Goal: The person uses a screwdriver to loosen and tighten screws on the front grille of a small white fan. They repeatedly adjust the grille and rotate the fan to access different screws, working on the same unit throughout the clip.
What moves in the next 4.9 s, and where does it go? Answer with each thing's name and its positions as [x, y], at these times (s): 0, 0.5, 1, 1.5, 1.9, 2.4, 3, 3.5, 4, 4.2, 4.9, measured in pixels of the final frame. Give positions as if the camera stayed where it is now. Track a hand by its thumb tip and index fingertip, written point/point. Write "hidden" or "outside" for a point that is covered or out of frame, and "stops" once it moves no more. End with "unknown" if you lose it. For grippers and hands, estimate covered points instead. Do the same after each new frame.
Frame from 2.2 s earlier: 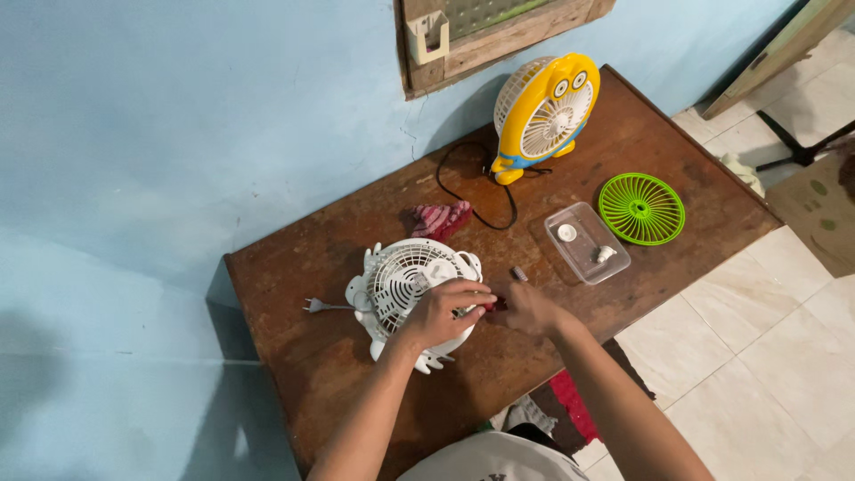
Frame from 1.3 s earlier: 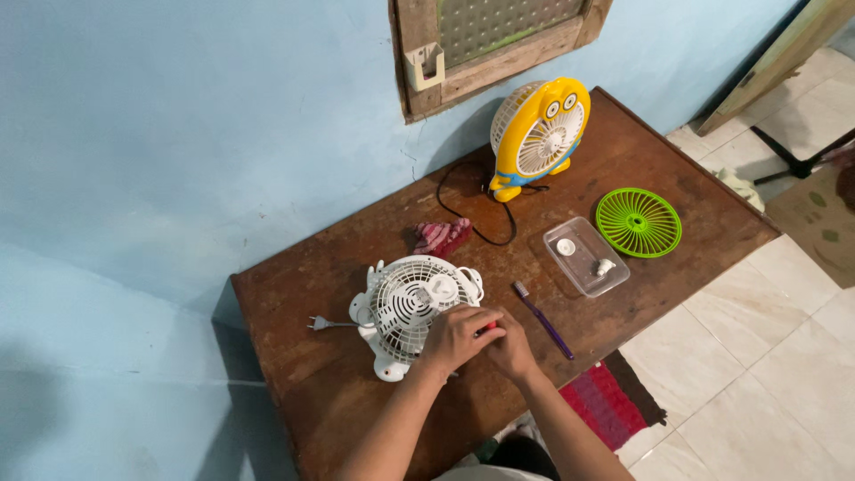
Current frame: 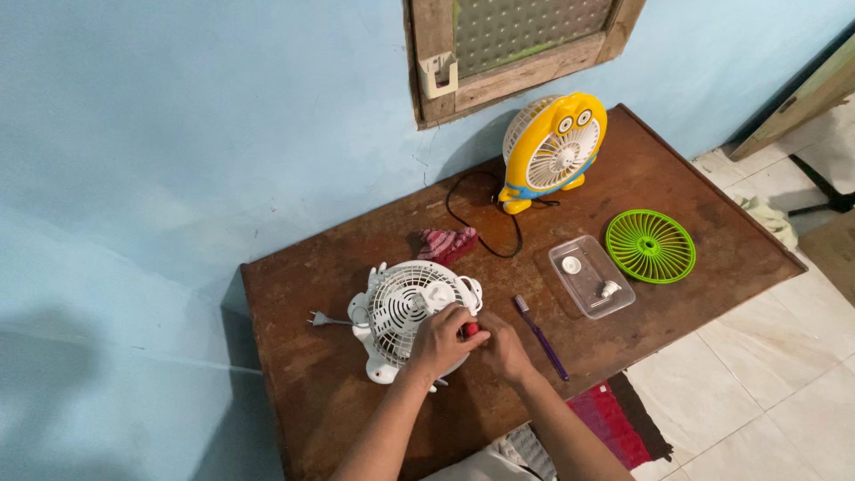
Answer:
left hand: [487, 335]/[469, 321] [487, 334]/[481, 324] [488, 339]/[479, 321] [483, 348]/[492, 319] [485, 343]/[481, 314] [493, 344]/[481, 325] [490, 341]/[483, 316] [489, 338]/[474, 323] [488, 339]/[493, 325] [492, 335]/[480, 325] [485, 341]/[491, 320]

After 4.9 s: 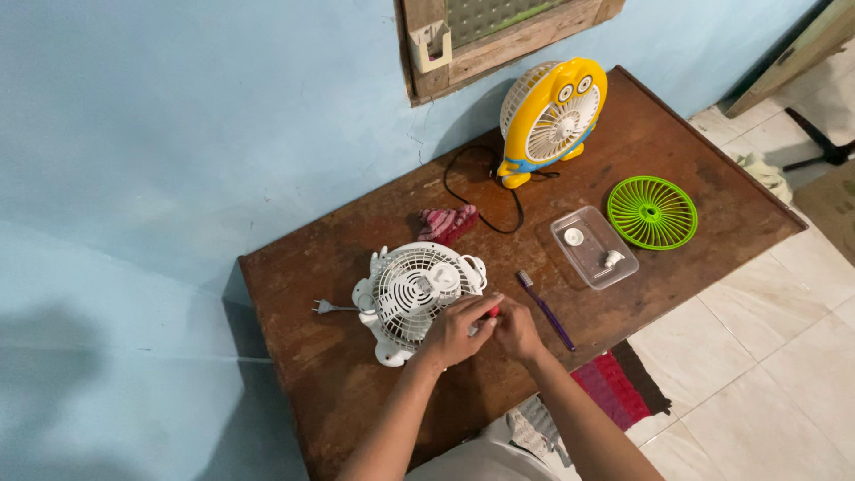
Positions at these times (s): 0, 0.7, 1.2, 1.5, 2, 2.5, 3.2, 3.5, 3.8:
left hand: [494, 320]/[499, 298] [490, 325]/[498, 297] [488, 324]/[496, 301] [499, 321]/[485, 303] [499, 325]/[494, 307] [494, 318]/[482, 298] [490, 318]/[494, 299] [497, 323]/[474, 310] [488, 325]/[476, 310]

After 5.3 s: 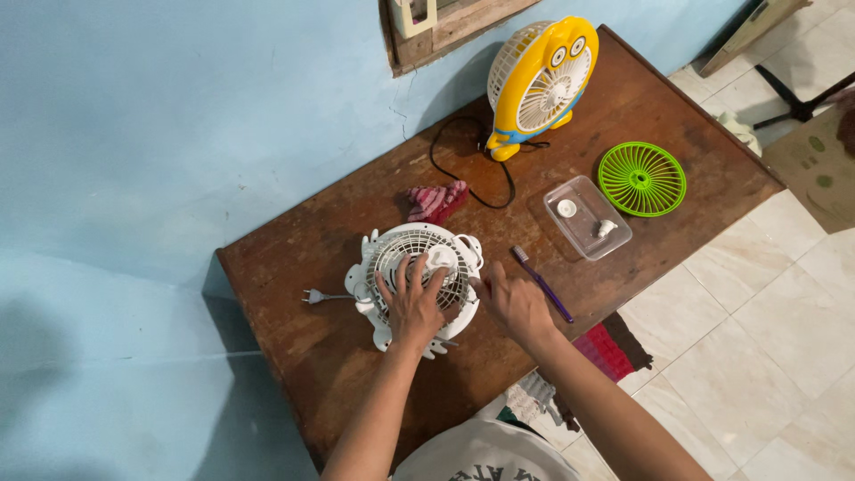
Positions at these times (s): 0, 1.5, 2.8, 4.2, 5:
small white fan: [419, 283] [426, 294] [411, 282] [408, 282] [406, 259]
red and black screwdriver: [486, 286] [559, 282] [533, 297] [501, 330] [501, 330]
left hand: [457, 308]/[444, 273] [426, 330]/[445, 296] [433, 341]/[424, 337] [375, 337]/[372, 331] [421, 320]/[415, 310]
right hand: [477, 282]/[495, 281] [568, 278]/[574, 267] [530, 309]/[537, 297] [431, 349]/[426, 326] [438, 316]/[436, 292]

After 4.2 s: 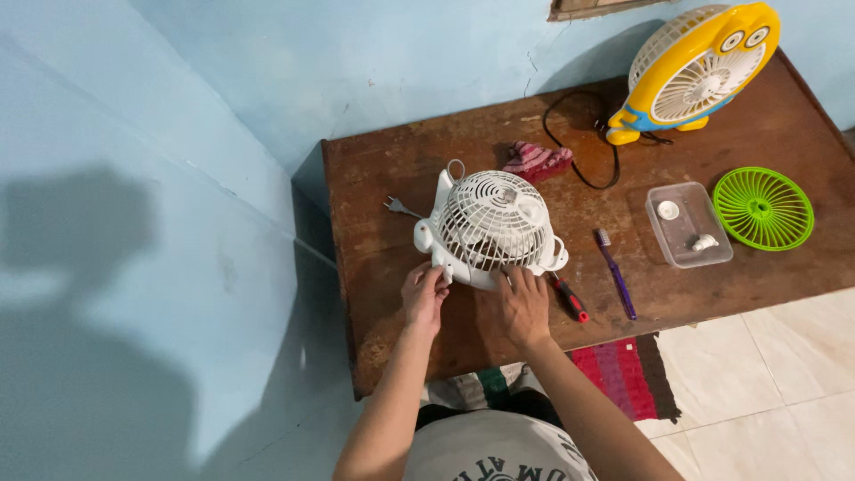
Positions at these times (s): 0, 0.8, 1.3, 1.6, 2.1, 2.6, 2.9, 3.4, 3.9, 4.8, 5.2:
small white fan: [490, 227] [500, 203] [501, 199] [504, 198] [498, 204] [488, 215] [475, 228] [468, 241] stops
red and black screwdriver: [566, 294] [566, 294] [566, 294] [566, 294] [566, 294] [568, 291] [569, 289] [571, 286] [622, 268] [587, 257] [544, 263]
left hand: [438, 268]/[435, 263] [491, 265]/[485, 256] [505, 249]/[480, 222] [509, 249]/[482, 221] [501, 260]/[477, 233] [480, 273]/[466, 253] [455, 282]/[440, 264] [450, 299]/[434, 284] [530, 300]/[524, 285] [520, 279]/[515, 274] [512, 280]/[516, 267]
right hand: [491, 294]/[495, 271] [511, 265]/[517, 243] [518, 250]/[526, 233] [520, 249]/[530, 233] [517, 256]/[522, 238] [502, 278]/[502, 252] [535, 275]/[533, 264] [567, 304]/[571, 286] [626, 273]/[623, 260] [563, 262]/[572, 242] [540, 265]/[542, 236]

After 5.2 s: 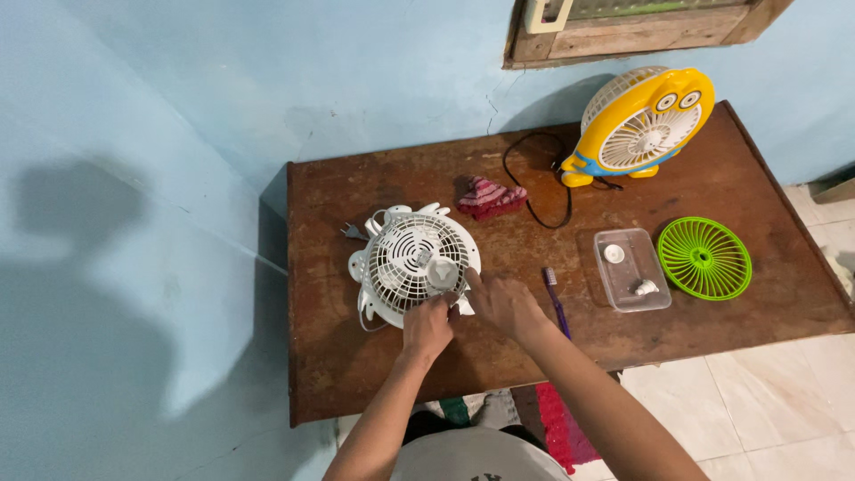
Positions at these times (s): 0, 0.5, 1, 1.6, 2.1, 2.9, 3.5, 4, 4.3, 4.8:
red and black screwdriver: [468, 297] [476, 295] [474, 296] [479, 297] [481, 296] [479, 304] [477, 301] [476, 304] [479, 314] [482, 305]
left hand: [449, 311]/[455, 298] [457, 302]/[462, 286] [491, 304]/[485, 291] [494, 307]/[488, 293] [496, 307]/[489, 289] [485, 305]/[500, 287] [483, 311]/[487, 292] [488, 315]/[483, 295] [480, 315]/[495, 301] [487, 309]/[497, 293]
right hand: [472, 298]/[474, 270] [487, 310]/[475, 289] [476, 310]/[484, 294] [479, 303]/[489, 282] [480, 305]/[489, 277] [482, 304]/[496, 279] [482, 307]/[484, 283] [472, 310]/[482, 286] [480, 316]/[476, 289] [484, 312]/[479, 292]

